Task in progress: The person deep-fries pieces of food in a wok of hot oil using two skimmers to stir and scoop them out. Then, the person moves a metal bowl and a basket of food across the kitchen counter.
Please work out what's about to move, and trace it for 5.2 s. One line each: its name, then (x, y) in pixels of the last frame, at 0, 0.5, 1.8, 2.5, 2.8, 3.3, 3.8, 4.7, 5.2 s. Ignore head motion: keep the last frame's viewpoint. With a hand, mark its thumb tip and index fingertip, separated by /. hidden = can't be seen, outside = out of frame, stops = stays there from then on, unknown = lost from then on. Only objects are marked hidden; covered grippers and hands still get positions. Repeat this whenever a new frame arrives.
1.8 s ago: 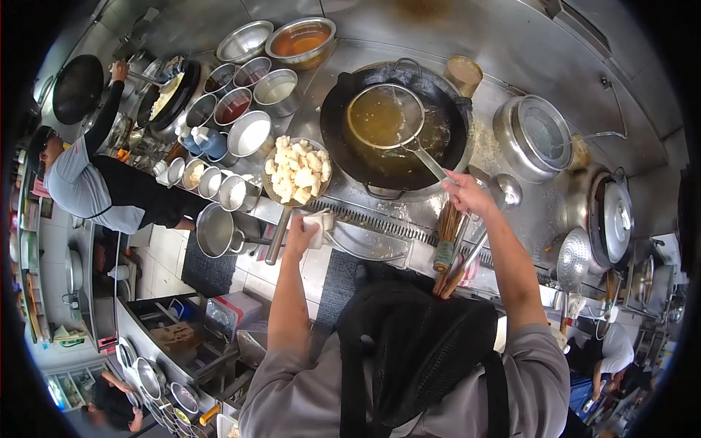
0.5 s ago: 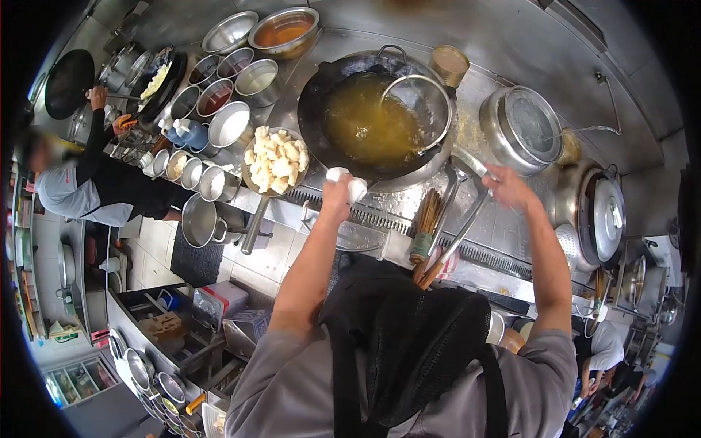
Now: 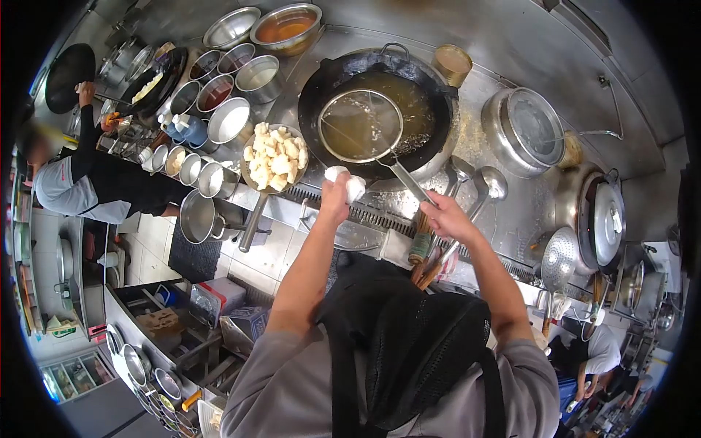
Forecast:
round wire mesh skimmer: (360, 126) (410, 67) (377, 80) (402, 110) (370, 125) (353, 96) (426, 81) (354, 116) (420, 65)
left hand: (348, 174)/(351, 172) (344, 173)/(346, 171) (346, 172)/(348, 173) (339, 171)/(342, 169) stops
right hand: (422, 206)/(416, 198) (456, 164)/(462, 146) (433, 163)/(432, 148) (470, 181)/(468, 168) (441, 199)/(438, 186) (414, 182)/(412, 167) (490, 154)/(490, 136) (419, 196)/(416, 183) (473, 153)/(477, 135)

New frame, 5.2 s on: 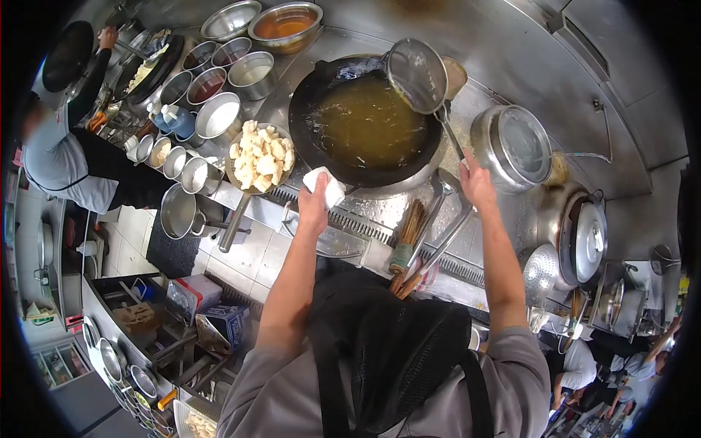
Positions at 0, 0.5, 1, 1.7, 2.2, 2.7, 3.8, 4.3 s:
round wire mesh skimmer: (417, 76) (363, 122) (342, 110) (406, 119) (355, 134) (352, 110) (470, 119) (470, 121)
left hand: (321, 175)/(325, 175) (323, 174)/(326, 172) (323, 174)/(327, 172) (323, 175)/(327, 173) (322, 174)/(327, 173) (327, 176)/(329, 175) (336, 180)/(336, 178) (336, 180)/(338, 179)
right hand: (462, 168)/(467, 150) (421, 202)/(420, 188) (401, 198)/(398, 187) (469, 194)/(470, 180) (412, 221)/(406, 209) (400, 210)/(400, 195) (467, 200)/(473, 189) (461, 205)/(465, 199)

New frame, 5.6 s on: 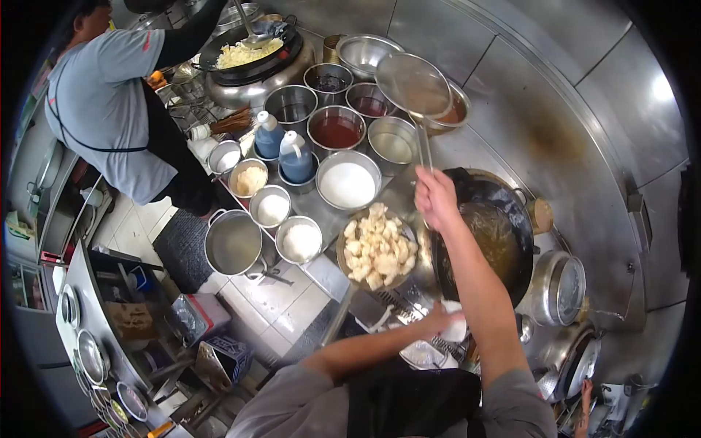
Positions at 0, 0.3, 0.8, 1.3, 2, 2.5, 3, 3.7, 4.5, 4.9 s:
round wire mesh skimmer: (413, 85) (373, 59) stops
white cloth: (452, 322) (453, 323) (452, 324) (446, 321) (442, 316) (446, 319) (446, 323) (318, 401) outside outside
perforated metal skimmer: (378, 250) (378, 250) (378, 250) (378, 250) (378, 250) (378, 250) (378, 250) (378, 249) (241, 331) outside
pile of pale fried food pieces: (379, 246) (379, 246) (379, 246) (379, 246) (379, 246) (379, 246) (379, 246) (379, 249) (232, 371) outside
large black wok: (482, 241) (483, 231) (482, 242) (486, 254) (484, 254) (486, 256) (478, 254) stops
left hand: (468, 309)/(437, 305) (464, 312)/(451, 300) (462, 314)/(447, 309) (457, 315)/(456, 312) (453, 311)/(453, 309) (464, 311)/(459, 313) (459, 301)/(450, 309) (308, 391)/(314, 374) outside outside
right hand: (419, 169)/(423, 177) (365, 96)/(369, 102) (407, 167)/(414, 151) (469, 401)/(480, 402) (478, 389)/(483, 391) (478, 391)/(488, 391) (399, 355)/(391, 350) (344, 336)/(349, 332) (337, 436)/(333, 427) outside

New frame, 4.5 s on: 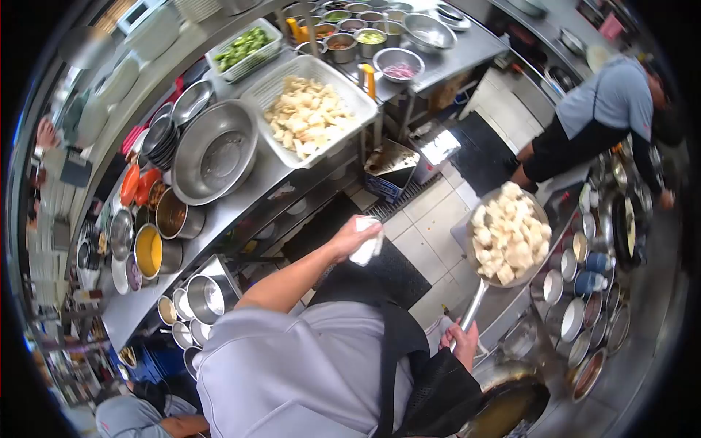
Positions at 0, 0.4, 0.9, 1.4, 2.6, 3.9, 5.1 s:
white cloth: (366, 240) (303, 196) (292, 195) (348, 211) (245, 202) (300, 165) (423, 45)
perforated metal skimmer: (508, 237) (368, 103) (338, 57) (515, 254) hidden hidden hidden
pile of pale fried food pieces: (509, 233) (356, 98) (311, 111) (311, 111) (308, 114) (417, 17) hidden
white plastic basket: (309, 111) (309, 111) (309, 111) (309, 111) (301, 108) (419, 5) outside
large metal colander bowl: (215, 151) (215, 151) (215, 151) hidden (215, 152) (266, 113) (412, 1)
left hand: (379, 225)/(373, 223) (303, 180)/(297, 176) (290, 175)/(293, 175) (355, 189)/(363, 199) (230, 185)/(242, 182) (286, 147)/(297, 145) (411, 26)/(411, 34)
right hand: (454, 327)/(459, 322) (385, 192)/(390, 184) (378, 118)/(384, 104) (452, 292)/(458, 293) (327, 133)/(324, 130) (439, 28)/(434, 28) (462, 7)/(448, 9)

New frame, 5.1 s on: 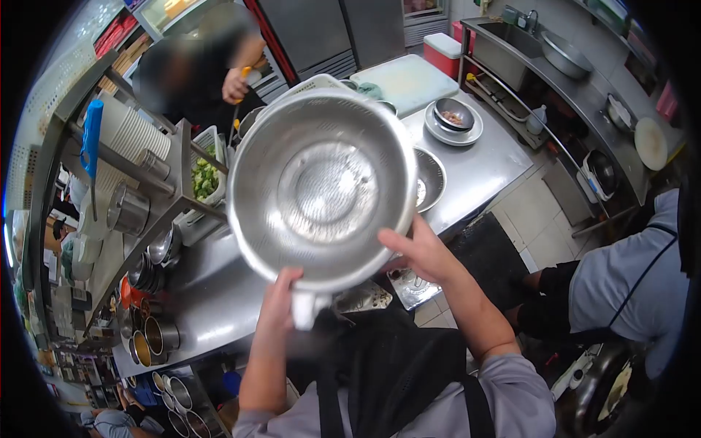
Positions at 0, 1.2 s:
white cloth: (309, 308) (305, 365)
large metal colander bowl: (323, 189) (396, 70)
left hand: (298, 270)/(309, 267) (301, 361)/(296, 351)
right hand: (388, 232)/(384, 204) (422, 82)/(428, 85)

